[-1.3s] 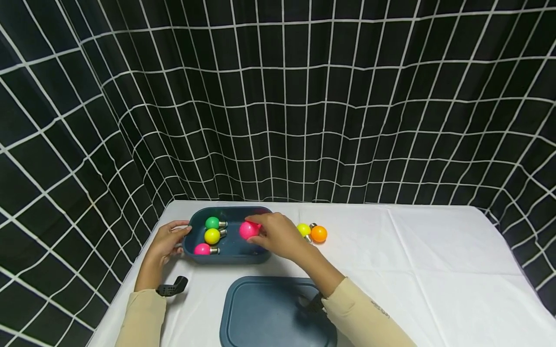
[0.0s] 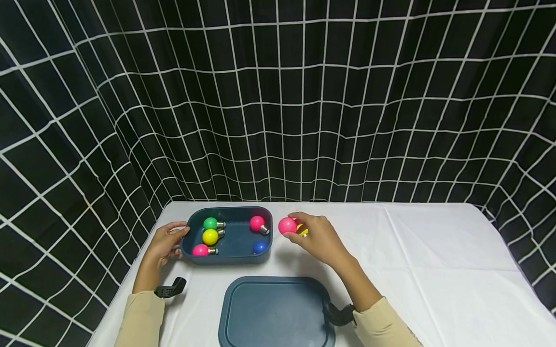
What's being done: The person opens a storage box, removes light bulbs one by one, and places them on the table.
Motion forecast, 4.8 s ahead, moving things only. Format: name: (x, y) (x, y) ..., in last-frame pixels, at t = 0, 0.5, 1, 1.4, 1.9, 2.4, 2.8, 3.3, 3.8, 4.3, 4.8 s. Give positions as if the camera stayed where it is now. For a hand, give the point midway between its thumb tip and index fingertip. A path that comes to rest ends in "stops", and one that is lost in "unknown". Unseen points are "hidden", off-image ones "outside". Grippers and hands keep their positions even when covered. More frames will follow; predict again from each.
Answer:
pink light bulb: (288, 227) (300, 220) (313, 214) (321, 212) (331, 212) (332, 221) (330, 223) (329, 225) stops
right hand: (298, 221) (310, 215) (321, 210) (330, 207) (339, 207) (340, 213) (339, 216) (339, 219) (340, 217) (341, 208) (325, 209)

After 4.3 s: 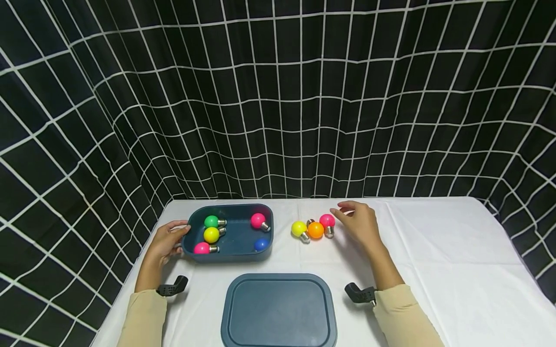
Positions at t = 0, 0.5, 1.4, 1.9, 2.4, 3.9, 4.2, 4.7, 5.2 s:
right hand: (342, 204) (326, 206) (275, 219) (245, 229) (227, 235) (221, 240) (225, 240) (226, 239) (231, 235)

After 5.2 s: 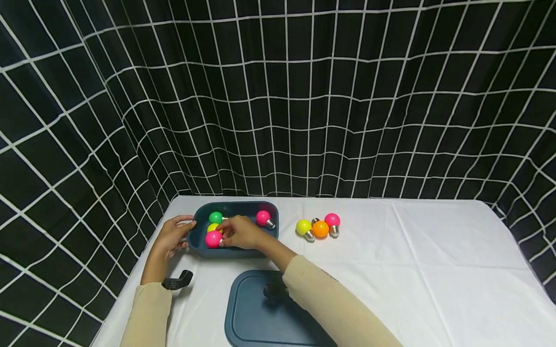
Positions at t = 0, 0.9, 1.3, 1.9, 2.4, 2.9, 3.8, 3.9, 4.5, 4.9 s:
pink light bulb: (214, 239) (239, 225) (257, 226) (285, 220) (302, 212) (317, 207) (342, 208) (344, 210) (350, 219) (350, 222)
right hand: (236, 232) (258, 221) (275, 221) (300, 217) (315, 209) (328, 205) (352, 206) (354, 207) (359, 216) (358, 219)

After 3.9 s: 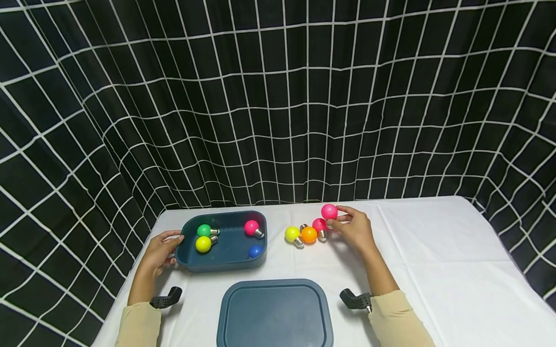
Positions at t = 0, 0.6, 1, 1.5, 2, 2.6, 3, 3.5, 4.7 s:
pink light bulb: (329, 213) (336, 221) (335, 224) stops
right hand: (340, 210) (345, 218) (345, 221) (346, 221) (349, 211) (338, 206) (323, 212) (301, 222) (253, 230)

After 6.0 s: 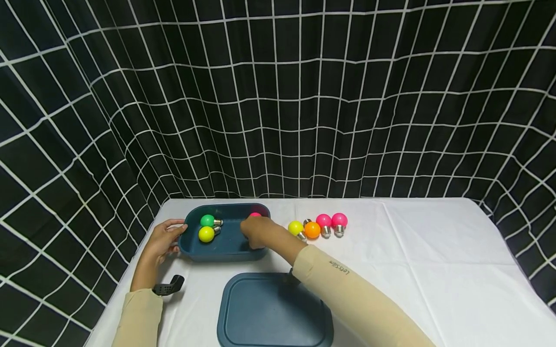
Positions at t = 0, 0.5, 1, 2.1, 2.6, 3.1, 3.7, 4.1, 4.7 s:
blue light bulb: hidden (248, 241) (257, 226) (292, 237) (301, 242) (303, 245) (304, 251) stops
right hand: (267, 235) (259, 233) (265, 223) (299, 228) (308, 233) (310, 236) (311, 233) (310, 229) (292, 220)

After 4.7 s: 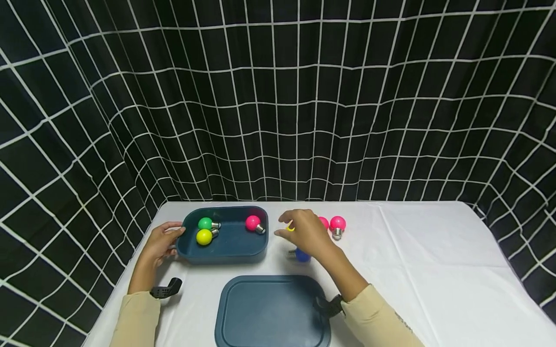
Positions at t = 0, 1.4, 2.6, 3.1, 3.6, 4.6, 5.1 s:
pink light bulb: (254, 224) hidden (246, 222) (256, 222) (271, 224) (304, 233) (316, 233)
right hand: (289, 222) (260, 220) (261, 220) (269, 216) (282, 219) (313, 228) (324, 227)

